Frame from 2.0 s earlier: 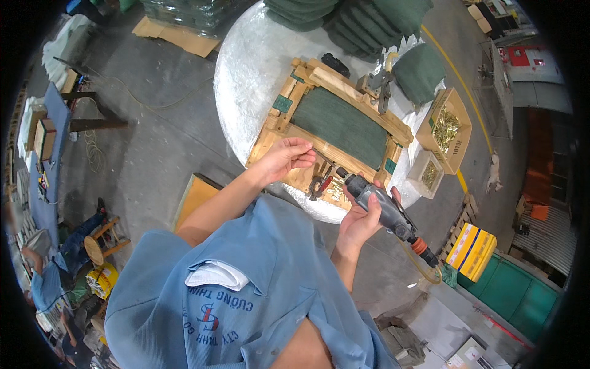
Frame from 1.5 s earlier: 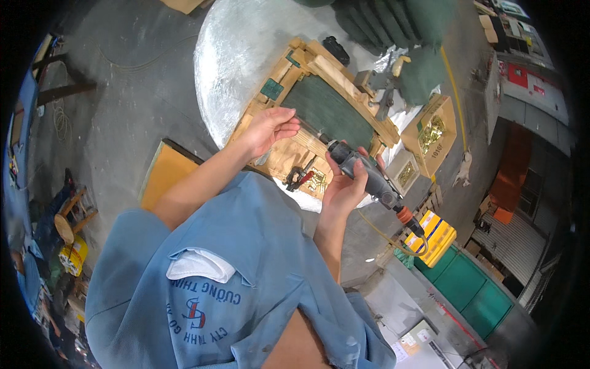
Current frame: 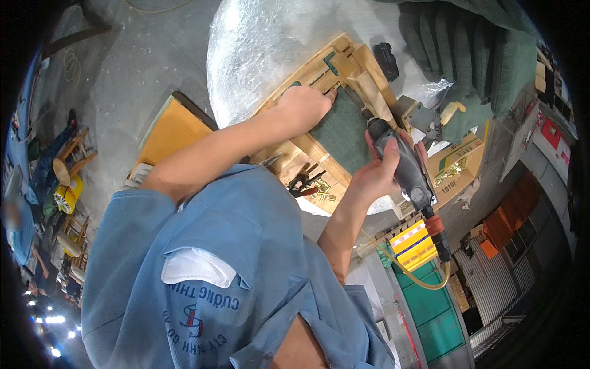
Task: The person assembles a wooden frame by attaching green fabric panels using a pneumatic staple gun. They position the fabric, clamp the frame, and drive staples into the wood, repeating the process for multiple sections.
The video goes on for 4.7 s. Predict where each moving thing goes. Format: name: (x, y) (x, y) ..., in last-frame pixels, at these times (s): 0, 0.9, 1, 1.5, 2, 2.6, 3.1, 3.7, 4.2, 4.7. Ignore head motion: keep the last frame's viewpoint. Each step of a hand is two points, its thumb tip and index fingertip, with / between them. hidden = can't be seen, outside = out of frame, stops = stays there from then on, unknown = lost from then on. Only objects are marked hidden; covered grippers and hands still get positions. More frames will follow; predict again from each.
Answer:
gray pneumatic screwdriver: (406, 166) (394, 158) (391, 157) (392, 140) (395, 130) (349, 266) (335, 276) (342, 275) (368, 240) (399, 158)
left hand: (317, 108)/(330, 90) (323, 112)/(329, 92) (316, 111)/(327, 91) (312, 111)/(331, 89) (303, 116)/(308, 110) (257, 105)/(301, 113) (264, 115)/(294, 120) (291, 146)/(295, 150) (309, 134)/(317, 137) (303, 103)/(296, 98)
right hand: (392, 140)/(419, 143) (375, 125)/(404, 131) (372, 123)/(401, 130) (363, 107)/(399, 107) (360, 103)/(392, 98) (333, 248)/(372, 247) (315, 259)/(355, 259) (329, 256)/(363, 258) (358, 224)/(390, 220) (374, 129)/(407, 128)

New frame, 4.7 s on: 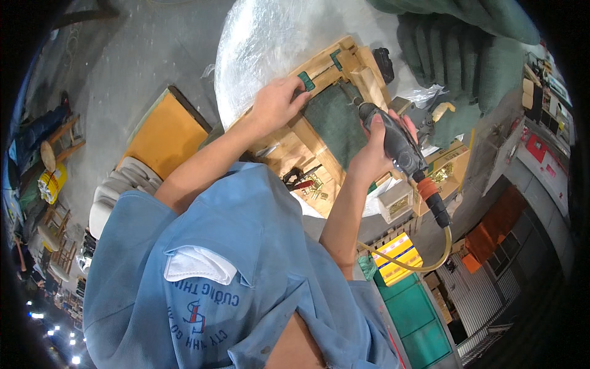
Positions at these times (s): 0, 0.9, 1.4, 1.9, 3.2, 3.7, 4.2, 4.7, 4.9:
gray pneumatic screwdriver: (398, 145) (399, 124) (384, 174) (346, 231) (379, 171) (383, 166) stops
left hand: (308, 94)/(300, 89) (303, 97)/(296, 95) (275, 83)/(272, 84) (256, 147)/(257, 139) (322, 187)/(314, 190) (319, 187)/(323, 183) (316, 187)/(314, 183) (320, 169)/(320, 164) (322, 170)/(322, 164)
right hand: (376, 117)/(405, 118) (369, 96)/(400, 98) (365, 148)/(393, 148) (357, 234)/(356, 222) (389, 179)/(376, 161) (390, 173)/(378, 156) stops

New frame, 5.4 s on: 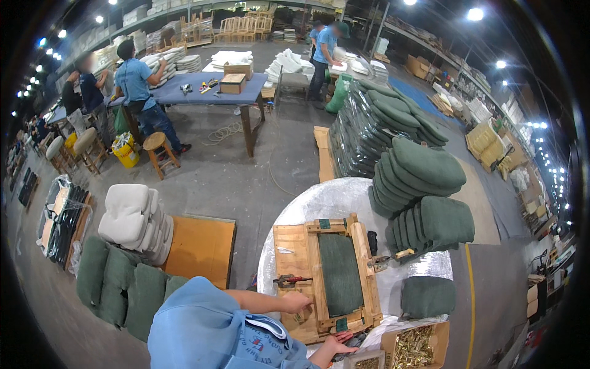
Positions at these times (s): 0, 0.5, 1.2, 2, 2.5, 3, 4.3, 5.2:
left hand: (305, 309)/(306, 304) (243, 302)/(240, 298) (232, 285)/(223, 284) (268, 241)/(263, 249) (265, 243)/(259, 245) (272, 243)/(272, 251) (266, 243)/(267, 251) (264, 236)/(265, 245)
right hand: (363, 347)/(353, 335) (361, 349)/(352, 336) (365, 350)/(357, 336) (347, 346)/(342, 347) (415, 281)/(413, 282) (415, 267)/(412, 270) (425, 260)/(419, 263) (420, 253)/(412, 259)

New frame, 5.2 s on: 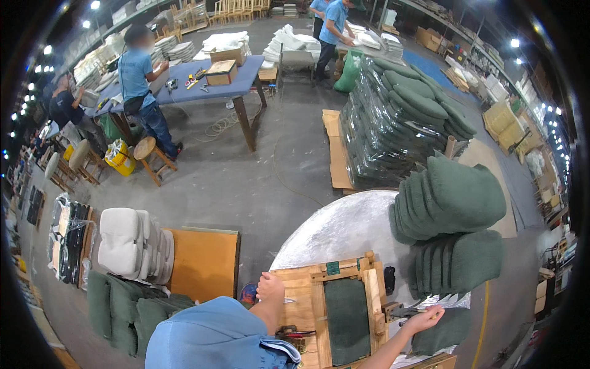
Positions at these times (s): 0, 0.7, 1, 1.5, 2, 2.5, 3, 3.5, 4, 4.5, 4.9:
green fabric cushion panel: (348, 321) (348, 321) (348, 321) (349, 316) (349, 320) (335, 293) (337, 289) (339, 290) (341, 296) (348, 308) (347, 312)
left hand: (264, 273)/(266, 279) (272, 275)/(278, 283) (190, 254)/(185, 261) (241, 287)/(240, 284) unknown
right hand: (441, 306)/(431, 311) (442, 306)/(445, 305) (349, 333)/(366, 334) (338, 334)/(353, 336) (333, 329)/(356, 332) (317, 301)/(340, 300) (313, 294)/(334, 292) (315, 295)/(334, 293) (317, 306)/(335, 306) (316, 322)/(336, 321) (312, 326)/(331, 318)

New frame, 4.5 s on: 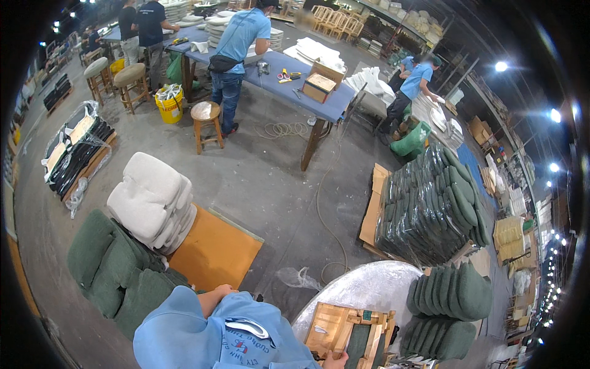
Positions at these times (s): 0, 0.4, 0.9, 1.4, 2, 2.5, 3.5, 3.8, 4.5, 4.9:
green fabric cushion panel: (360, 347) (358, 349) (359, 346) hidden hidden hidden (381, 324) (313, 307) outside outside
left hand: (240, 293)/(233, 291) (238, 293)/(230, 291) (237, 293)/(231, 291) (216, 288)/(211, 288) (218, 295)/(216, 292) (215, 293)/(212, 289) (267, 245)/(267, 250) (296, 259)/(315, 265) (374, 352)/outside (362, 332)/(359, 341)

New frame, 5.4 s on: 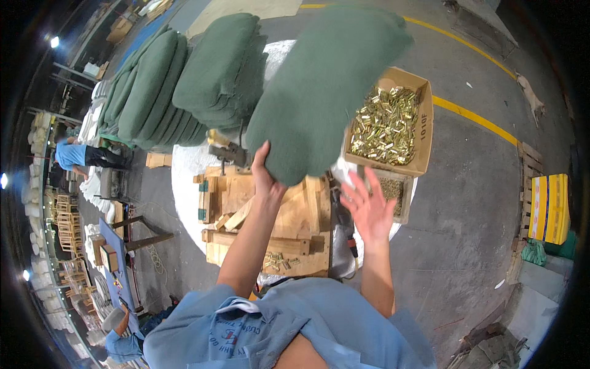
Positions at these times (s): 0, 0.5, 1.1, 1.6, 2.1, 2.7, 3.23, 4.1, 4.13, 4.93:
green fabric cushion panel: (323, 92) (323, 74) (315, 86) stops
green fabric cushion panel: (216, 61) (216, 61) (216, 61) (216, 61) (215, 39) (229, 150) (243, 284) (333, 219) (339, 218) (352, 207)
long wooden bar: (242, 214) (242, 214) (242, 214) (242, 214) (242, 214) (242, 214) (242, 214) (242, 214) (242, 214) (218, 240)
left hand: (266, 143)/(273, 133) (306, 103)/(309, 103) (266, 227)/(263, 225) (301, 319)/(316, 316) (296, 313)/(303, 309) (154, 259)/(165, 239) (260, 297)/(269, 292) (267, 271)/(260, 265) (265, 261)/(257, 253) (229, 237)/(225, 226)
right hand: (399, 200)/(366, 168) (384, 228)/(369, 216) (310, 127)/(286, 135) (227, 58)/(239, 68) (231, 10)/(239, 17) (304, 265)/(307, 241) (302, 278)/(302, 256) (391, 269)/(384, 253) (396, 268)/(388, 252) (406, 266)/(400, 254)

